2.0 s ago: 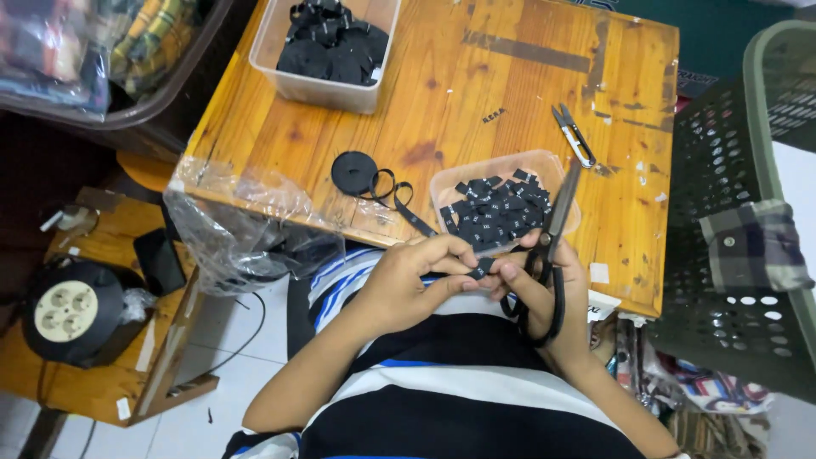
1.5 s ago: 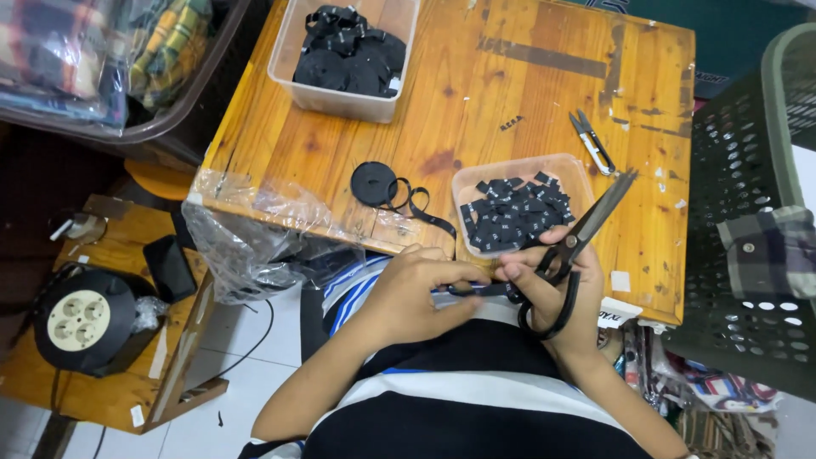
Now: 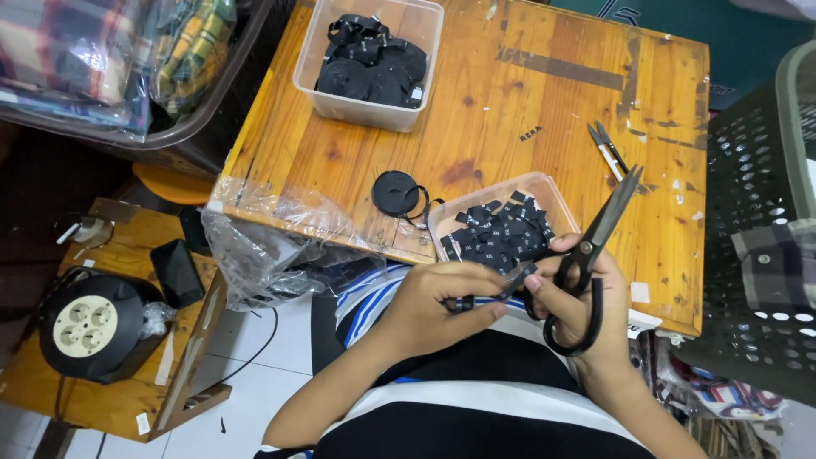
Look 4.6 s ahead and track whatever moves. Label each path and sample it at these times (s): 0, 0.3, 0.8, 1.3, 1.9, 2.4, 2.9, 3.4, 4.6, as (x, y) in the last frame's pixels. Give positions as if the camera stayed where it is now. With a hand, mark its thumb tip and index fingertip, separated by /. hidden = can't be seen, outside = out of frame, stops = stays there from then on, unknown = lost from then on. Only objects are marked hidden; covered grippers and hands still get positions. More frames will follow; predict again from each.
large black scissors: (585, 252) (588, 285) (569, 338) (561, 332) (550, 330) (546, 328) stops
black label ribbon with roll: (507, 286) (473, 275) (483, 276) (495, 266) stops
left hand: (506, 308)/(508, 292) (491, 280)/(495, 274) (492, 279)/(501, 271) (487, 277)/(496, 269) (492, 279)/(497, 279) stops
right hand: (526, 278)/(553, 247) (569, 346)/(556, 259) (560, 361)/(548, 294) (585, 370)/(534, 320) (559, 348)/(534, 327) stops

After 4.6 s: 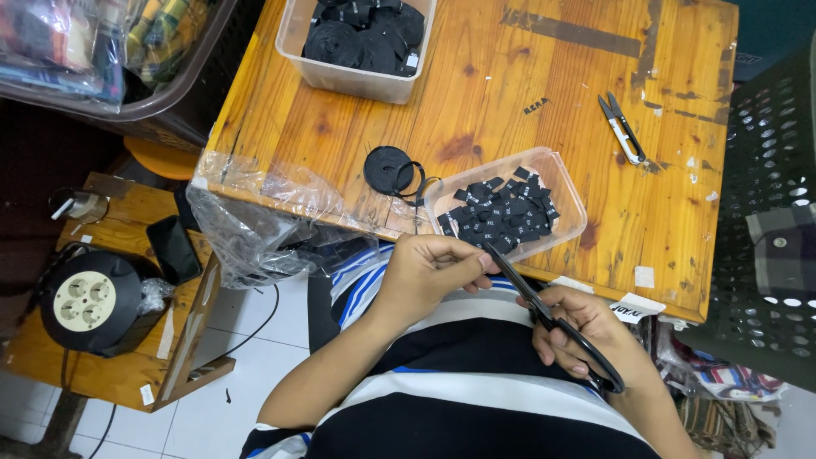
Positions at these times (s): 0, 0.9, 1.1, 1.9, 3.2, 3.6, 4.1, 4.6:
large black scissors: (542, 311) (541, 308) (540, 308) (588, 279) (595, 275) (560, 317) (551, 307) (546, 304)
black label ribbon with roll: (487, 252) (485, 248) (484, 250) (482, 249) (464, 256) (485, 240) stops
left hand: (487, 258)/(494, 264) (486, 257)/(494, 263) (486, 257)/(493, 263) (484, 255)/(489, 256) (477, 255)/(485, 248) (471, 252)/(480, 224) (476, 256)/(479, 228) (477, 256)/(482, 231)
right hand: (550, 333)/(525, 309) (553, 328)/(528, 309) (553, 331)/(531, 312) (634, 324)/(542, 265) (596, 329)/(549, 246) (560, 342)/(520, 291) (551, 324)/(512, 286) (553, 327)/(510, 292)

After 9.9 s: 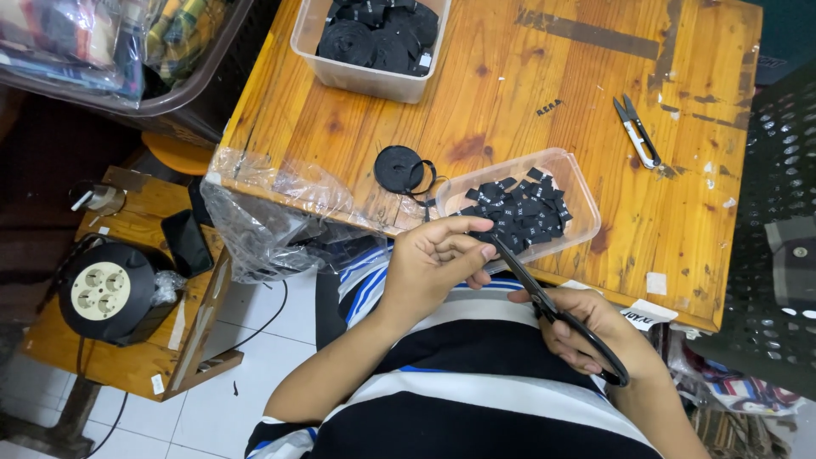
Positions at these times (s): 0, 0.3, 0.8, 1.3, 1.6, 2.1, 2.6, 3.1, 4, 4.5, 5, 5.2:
large black scissors: (544, 303) (545, 303) (544, 302) (544, 302) (544, 301) (595, 264) (589, 255) (602, 248) (561, 319) (557, 313) (550, 311) (547, 310)
black label ribbon with roll: (485, 237) (485, 238) (485, 238) (484, 238) (485, 237) (498, 249) (517, 273) (527, 276) (495, 247) stops
left hand: (491, 252)/(492, 226) (491, 253)/(492, 227) (492, 255)/(493, 228) (493, 255)/(494, 228) (493, 256)/(494, 227) (505, 271)/(507, 237) (515, 290)/(521, 251) (510, 283)/(512, 289) (490, 252)/(494, 254) (491, 256)/(494, 261) stops
right hand: (547, 322)/(511, 302) (556, 326)/(511, 301) (559, 328)/(510, 304) (546, 326)/(516, 312) (540, 328)/(518, 314) (550, 303)/(565, 249) (527, 276)/(563, 233) (550, 274)/(575, 237) (595, 355)/(506, 279) (598, 346)/(502, 275) (581, 343)/(499, 273) (578, 343)/(501, 271)

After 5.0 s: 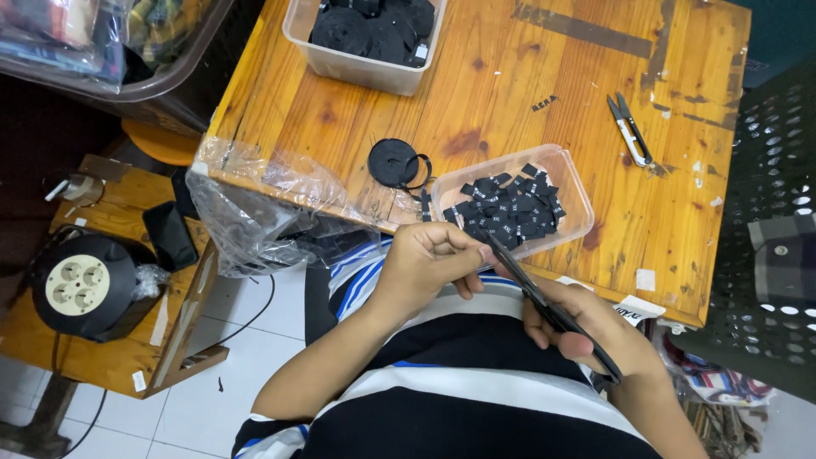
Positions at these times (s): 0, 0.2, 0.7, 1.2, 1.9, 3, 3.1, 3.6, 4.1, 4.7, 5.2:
large black scissors: (546, 307) (542, 306) (541, 304) (540, 302) (538, 298) (536, 296) (536, 296) (558, 286) (577, 253) (613, 252) (580, 322)
black label ribbon with roll: (488, 247) (486, 247) (487, 246) (486, 246) (486, 245) (488, 245) (488, 244) (490, 245) (511, 282) (525, 281) (492, 259)
left hand: (489, 252)/(488, 261) (489, 254)/(486, 262) (490, 254)/(486, 262) (488, 258)/(490, 255) (489, 256)/(492, 252) (490, 254)/(493, 253) (489, 254)/(491, 253) (487, 250)/(492, 246) (509, 285)/(513, 278) (514, 295)/(513, 292) (488, 258)/(497, 248)
right hand: (578, 339)/(494, 269) (574, 339)/(496, 267) (574, 338)/(496, 273) (568, 344)/(493, 283) (552, 330)/(494, 282) (548, 323)/(496, 286) (548, 321)/(495, 287) (572, 310)/(518, 268) (517, 287)/(551, 227) (551, 277)/(584, 227) (579, 361)/(547, 301)

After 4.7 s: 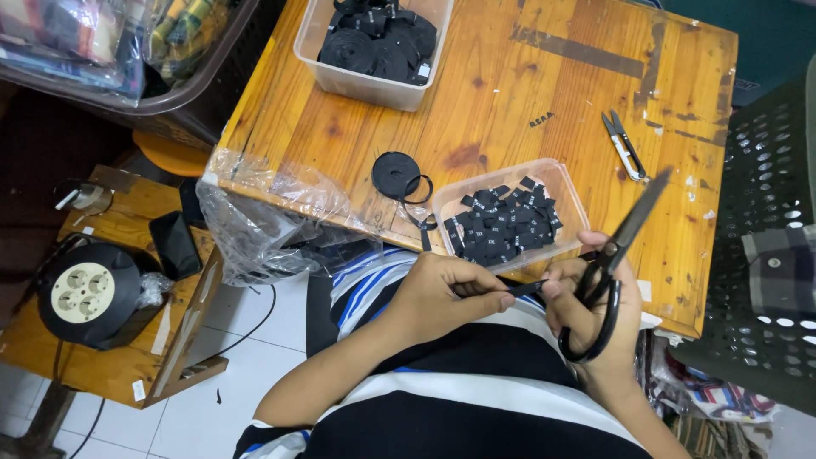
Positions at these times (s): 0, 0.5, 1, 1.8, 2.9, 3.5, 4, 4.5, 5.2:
large black scissors: (607, 260) (576, 328) (562, 329) (545, 317) (542, 315) (541, 314) (540, 312) (564, 257) (605, 237)
black label ribbon with roll: (523, 288) (491, 267) (498, 254) (492, 259) (493, 258) (492, 257) (491, 254) (507, 270) (514, 271)
left hand: (512, 301)/(511, 299) (487, 265)/(496, 256) (488, 263)/(491, 253) (490, 264)/(494, 262) (491, 266)/(496, 263) (491, 264)/(496, 263) (488, 262)/(492, 257) (501, 279)/(501, 266) (502, 282)/(505, 273)
right hand: (548, 284)/(579, 236) (576, 365)/(545, 308) (580, 348)/(534, 323) (567, 343)/(533, 322) (555, 335)/(528, 321) (550, 334)/(528, 321) (540, 327)/(530, 318) (513, 280)/(551, 234) (552, 260)/(593, 220)

